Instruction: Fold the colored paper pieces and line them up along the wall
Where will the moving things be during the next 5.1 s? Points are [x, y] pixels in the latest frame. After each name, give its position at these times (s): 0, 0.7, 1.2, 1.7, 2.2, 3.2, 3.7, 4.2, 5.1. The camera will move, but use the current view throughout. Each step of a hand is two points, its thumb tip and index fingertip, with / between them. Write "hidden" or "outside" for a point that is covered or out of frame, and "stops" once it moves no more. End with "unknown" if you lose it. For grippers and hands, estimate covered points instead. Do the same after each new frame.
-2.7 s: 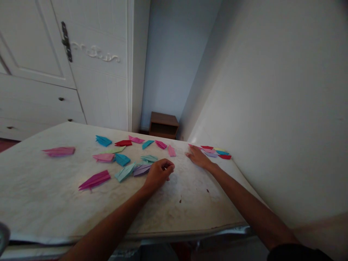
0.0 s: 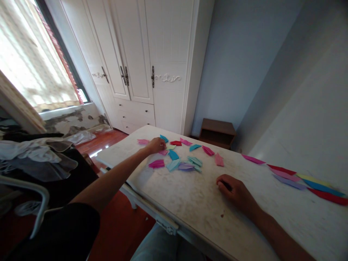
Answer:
light green folded paper: hidden [168, 152] [168, 149] [177, 144] [230, 166] [247, 159] [254, 165] [251, 163] [253, 162]
left hand: [165, 148]/[165, 148] [163, 150]/[161, 151] [164, 152]/[162, 150] [172, 146]/[171, 145] [223, 165]/[221, 164] [241, 157]/[239, 157] [248, 170]/[252, 164] [253, 171]/[253, 171] [253, 170]/[253, 163]
right hand: [220, 183]/[218, 186] [220, 183]/[219, 187] [220, 183]/[218, 186] [219, 183]/[218, 186] [236, 168]/[234, 177] [259, 160]/[256, 168] [264, 164]/[264, 169] [257, 169]/[250, 165] [255, 167]/[249, 168]

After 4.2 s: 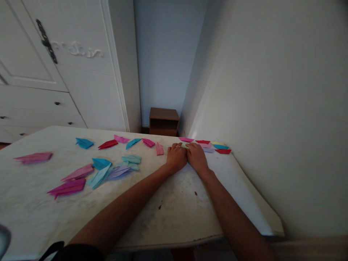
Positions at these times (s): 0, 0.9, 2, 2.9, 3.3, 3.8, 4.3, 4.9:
slim blue folded paper: [132, 143] [132, 143] [132, 143] [132, 143] [132, 143] [132, 143] [132, 143] [129, 150]
left hand: [186, 152]/[186, 151] [186, 151]/[186, 145] [185, 149]/[188, 141] [179, 148]/[185, 142] [169, 168]/[179, 156] [150, 177]/[159, 175] [154, 182]/[161, 181] [155, 182]/[161, 180]
right hand: [188, 149]/[184, 147] [187, 148]/[184, 149] [185, 152]/[183, 145] [182, 153]/[177, 146] [180, 154]/[175, 153] [173, 160]/[171, 159] [142, 149]/[134, 144] [132, 151]/[132, 151]

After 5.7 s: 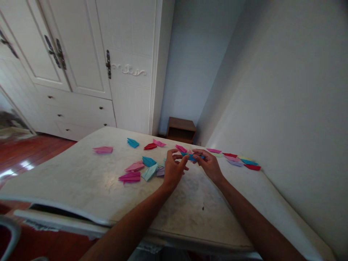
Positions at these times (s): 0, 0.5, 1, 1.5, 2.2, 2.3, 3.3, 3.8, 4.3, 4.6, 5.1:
slim blue folded paper: [191, 157] [199, 160] [198, 161] [199, 162] [222, 161] [222, 162] [218, 158] stops
mint folded paper: [150, 172] [150, 172] [150, 172] [150, 172] [150, 172] [150, 172] [150, 172] [150, 172] [150, 172] [138, 177] [163, 158]
left hand: [189, 155]/[180, 151] [194, 158]/[188, 158] [193, 157]/[188, 160] [193, 156]/[189, 165] [201, 172]/[197, 182] [200, 172]/[197, 182] [200, 175]/[196, 182] [199, 174]/[195, 182] [178, 166]/[178, 164] [166, 169]/[162, 162] [163, 162]/[161, 157]
right hand: [193, 156]/[191, 151] [200, 161]/[200, 156] [200, 162]/[200, 159] [205, 160]/[204, 158] [230, 156]/[231, 155] [232, 156]/[231, 154] [213, 166]/[211, 159] [204, 172]/[198, 168] [202, 178]/[197, 177] stops

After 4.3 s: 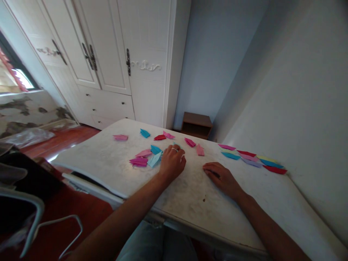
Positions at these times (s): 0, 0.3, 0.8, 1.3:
mint folded paper: [154, 159] [146, 162] [169, 147] [172, 153]
left hand: [183, 156]/[183, 155] [172, 158]/[169, 152] [168, 152]/[168, 147] [165, 145]/[166, 146]

